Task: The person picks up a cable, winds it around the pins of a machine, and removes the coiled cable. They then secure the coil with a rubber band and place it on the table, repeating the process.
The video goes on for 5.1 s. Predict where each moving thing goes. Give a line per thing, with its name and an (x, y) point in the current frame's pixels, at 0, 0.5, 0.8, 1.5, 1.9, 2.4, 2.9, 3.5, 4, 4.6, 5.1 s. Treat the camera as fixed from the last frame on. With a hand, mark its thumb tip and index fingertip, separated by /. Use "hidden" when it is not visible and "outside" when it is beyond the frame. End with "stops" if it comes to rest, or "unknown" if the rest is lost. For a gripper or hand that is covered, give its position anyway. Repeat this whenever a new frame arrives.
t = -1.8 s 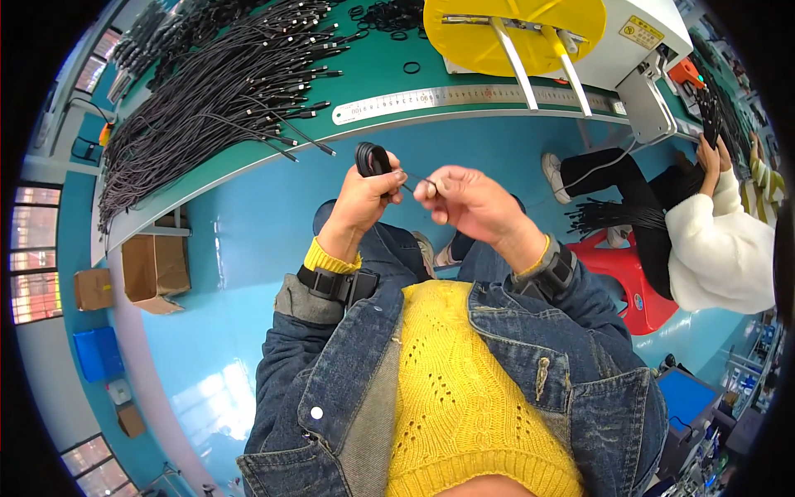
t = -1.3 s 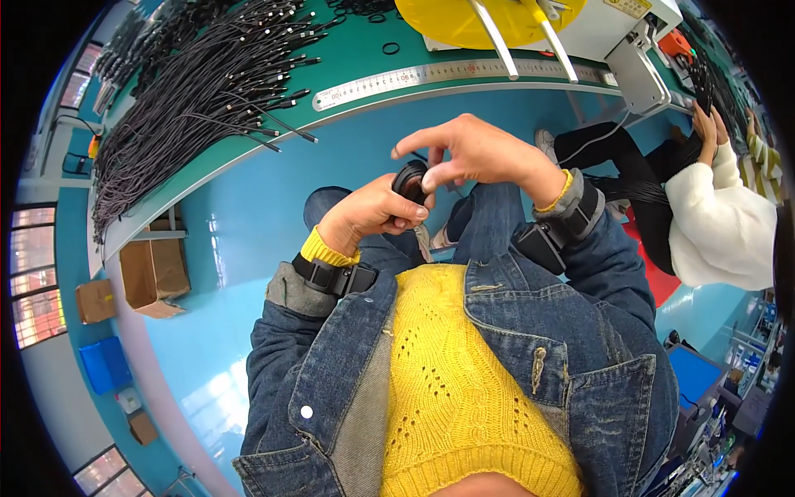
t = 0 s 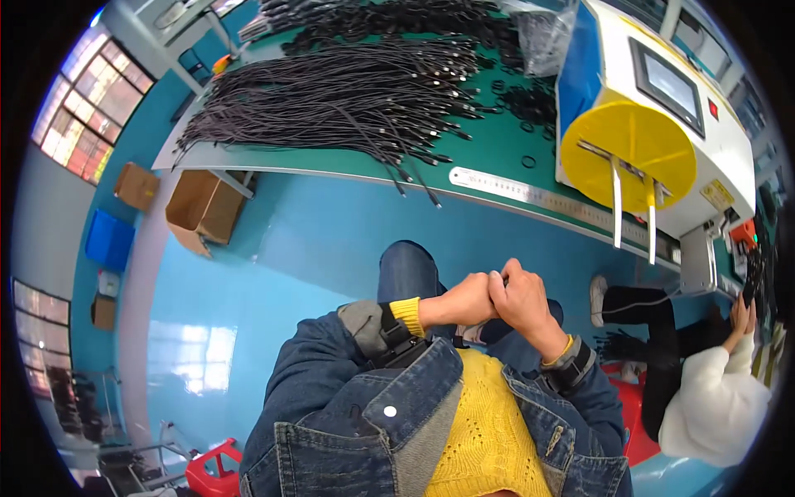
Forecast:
black cable: (499, 281) (402, 16) hidden hidden hidden hidden hidden hidden hidden hidden hidden
black cable: hidden hidden (336, 117) (349, 98) (437, 240) (564, 274) (610, 225) (610, 166) (616, 172) (630, 201) (639, 219)
left hand: (503, 310)/(493, 298) (383, 62)/(379, 74) (352, 122)/(336, 128) (341, 96)/(343, 109) (489, 299)/(480, 303) (550, 277)/(555, 272) (602, 228)/(600, 226) (600, 170)/(605, 162) (595, 176)/(605, 164) (592, 208)/(605, 189) (618, 219)/(638, 200)
right hand: (488, 276)/(506, 276) (491, 293)/(490, 306) (487, 299)/(489, 307) (507, 299)/(503, 301) (535, 298)/(526, 293) (638, 294)/(654, 279) (656, 261)/(670, 251) (639, 202)/(639, 202) (574, 318)/(571, 319) (565, 322)/(559, 325) (597, 293)/(591, 296)

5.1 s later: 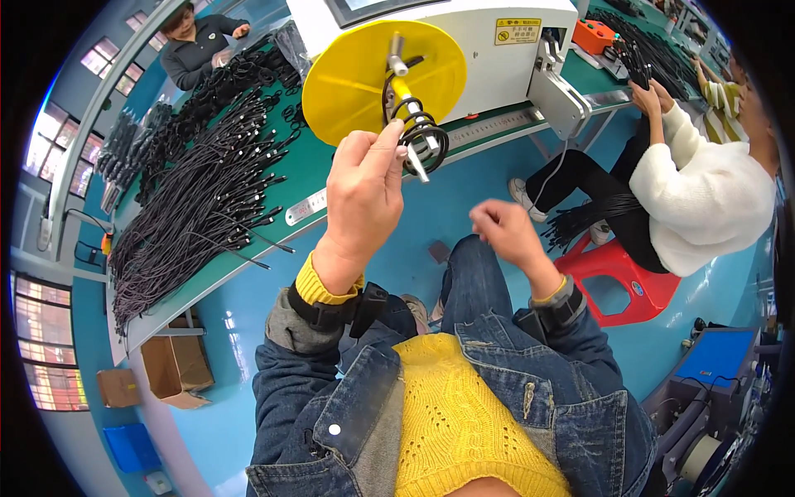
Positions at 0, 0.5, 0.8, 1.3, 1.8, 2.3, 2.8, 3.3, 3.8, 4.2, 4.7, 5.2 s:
black cable: (420, 137) (425, 135) (419, 140) (422, 135) (437, 137) (444, 232) (386, 293) (397, 300) (391, 296) (384, 304) (322, 286) (315, 284)
black rubber band: (338, 158) (338, 158) (338, 158) (338, 158) (338, 158) (338, 158) (338, 158) (338, 158) (338, 158) (338, 158) (342, 148) (321, 283)
left hand: (402, 155)/(400, 124) (427, 154)/(421, 129) (416, 155)/(399, 113) (405, 152)/(380, 102) (429, 157)/(409, 151) (445, 256)/(428, 249) (398, 283)/(402, 291) (416, 296)/(417, 306) (407, 305)/(407, 309) (401, 318)/(398, 319) (340, 289)/(340, 290) (335, 286)/(334, 282)
right hand: (476, 216)/(475, 221) (440, 165)/(447, 156) (442, 155)/(455, 126) (432, 162)/(433, 88) (433, 149)/(445, 126) (443, 225)/(448, 209) (391, 282)/(395, 272) (409, 283)/(406, 269) (399, 290)/(396, 287) (388, 302)/(384, 291) (350, 154)/(355, 147) (335, 281)/(339, 286)

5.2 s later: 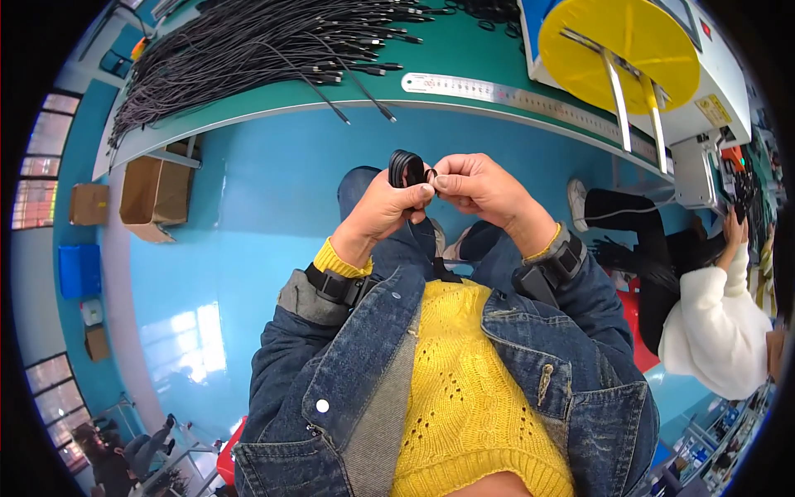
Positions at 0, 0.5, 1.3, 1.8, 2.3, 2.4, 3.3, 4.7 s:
black cable: (406, 170) (437, 179) (432, 183) (456, 187) (412, 135) outside hidden hidden
black cable: (328, 101) (328, 101) (328, 101) (328, 101) (328, 101) (328, 101) (349, 41) (591, 73)
black rubber band: (431, 175) (475, 184) (443, 189) hidden hidden hidden hidden hidden
left hand: (433, 186)/(429, 180) (457, 195)/(453, 195) (458, 222)/(458, 190) (468, 213)/(459, 205) (421, 163)/(410, 162) (357, 30)/(357, 28) (349, 45)/(353, 38) (593, 75)/(595, 68)
right hand: (437, 181)/(436, 189) (480, 194)/(464, 182) (470, 194)/(461, 192) (436, 189)/(459, 184) (475, 227)/(485, 234) (476, 234)/(484, 239) (508, 192)/(498, 190) (639, 116)/(646, 116)

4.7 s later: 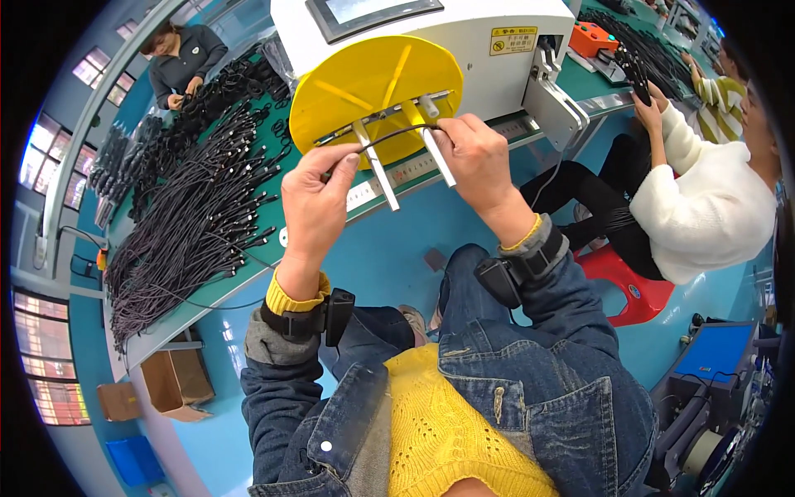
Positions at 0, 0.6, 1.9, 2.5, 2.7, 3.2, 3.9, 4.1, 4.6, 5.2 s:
black cable: (370, 143) (372, 132) (406, 153) (410, 158) (411, 156) (415, 162) (440, 216) (429, 244) (386, 289) (396, 287)
left hand: (354, 158)/(356, 147) (354, 156)/(356, 145) (388, 192)/(382, 161) (392, 167)/(367, 126) (394, 172)/(363, 132) (406, 176)/(395, 152) (435, 236)/(421, 223) (426, 269)/(412, 260) (387, 285)/(394, 291) (410, 312)/(407, 317)
right hand: (435, 134)/(440, 127) (463, 176)/(463, 174) (471, 249)/(470, 254) (428, 178)/(442, 111) (425, 181)/(432, 104) (417, 181)/(431, 141) (437, 225)/(456, 204) (433, 247)/(436, 232) (384, 281)/(384, 267) (393, 295)/(391, 290)

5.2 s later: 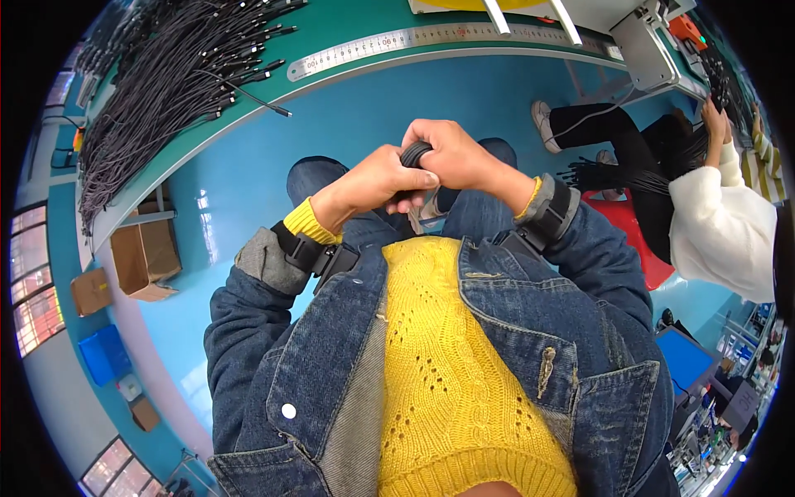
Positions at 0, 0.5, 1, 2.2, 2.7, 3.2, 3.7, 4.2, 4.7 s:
black cable: (415, 157) (396, 170) (320, 162) (289, 31) (296, 19) (308, 16) (284, 18) (309, 127) (383, 151)
black rubber band: hidden hidden hidden (348, 20) (334, 20) (363, 5) (371, 24) (361, 160) (380, 154)
left hand: (437, 185)/(429, 191) (415, 192)/(411, 194) (343, 170)/(343, 174) (313, 26)/(317, 31) (331, 17)/(325, 17) (335, 24)/(327, 21) (320, 31)/(316, 24) (342, 135)/(340, 128) (395, 187)/(395, 175)
right hand: (417, 162)/(414, 155) (396, 167)/(389, 162) (337, 94)/(330, 79) (349, 23)/(351, 22) (342, 21)/(341, 24) (366, 3)/(364, 5) (376, 21)/(374, 26) (370, 154)/(356, 157) (387, 161)/(360, 138)

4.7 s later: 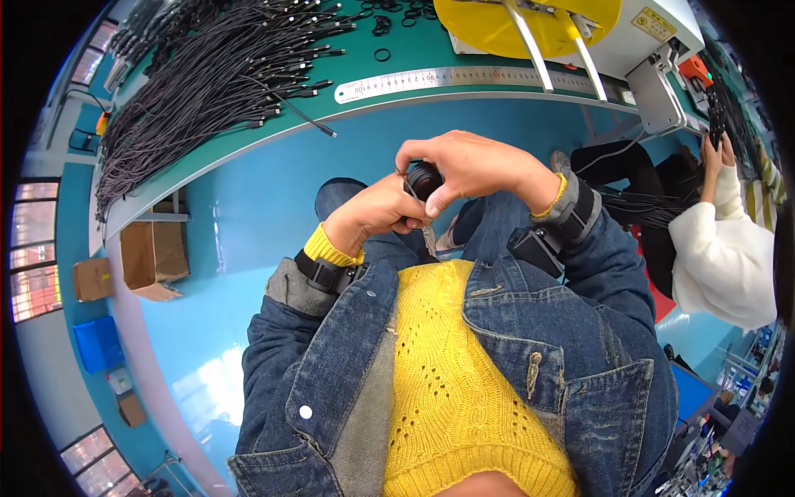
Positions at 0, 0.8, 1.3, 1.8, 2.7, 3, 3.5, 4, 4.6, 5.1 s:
black cable: (422, 179) (412, 177) outside hidden hidden hidden hidden hidden hidden hidden
black cable: hidden hidden hidden (219, 146) (549, 169) (533, 32) (524, 14) (513, 18) (550, 40) (563, 61)
left hand: (431, 213)/(431, 202) (440, 201)/(431, 190) (217, 36)/(225, 38) (213, 152)/(215, 147) (521, 173)/(522, 168) (514, 38)/(516, 30) (510, 19)/(507, 14) (490, 27)/(491, 15) (512, 62)/(516, 35) (532, 70)/(548, 40)
right hand: (426, 188)/(403, 164) (391, 181)/(415, 168) (430, 200)/(443, 208) (423, 204)/(429, 206) (586, 146)/(590, 124) (591, 78)/(599, 64) (563, 40)/(567, 42) (542, 157)/(542, 157) (528, 176)/(525, 177) (552, 149)/(547, 153)

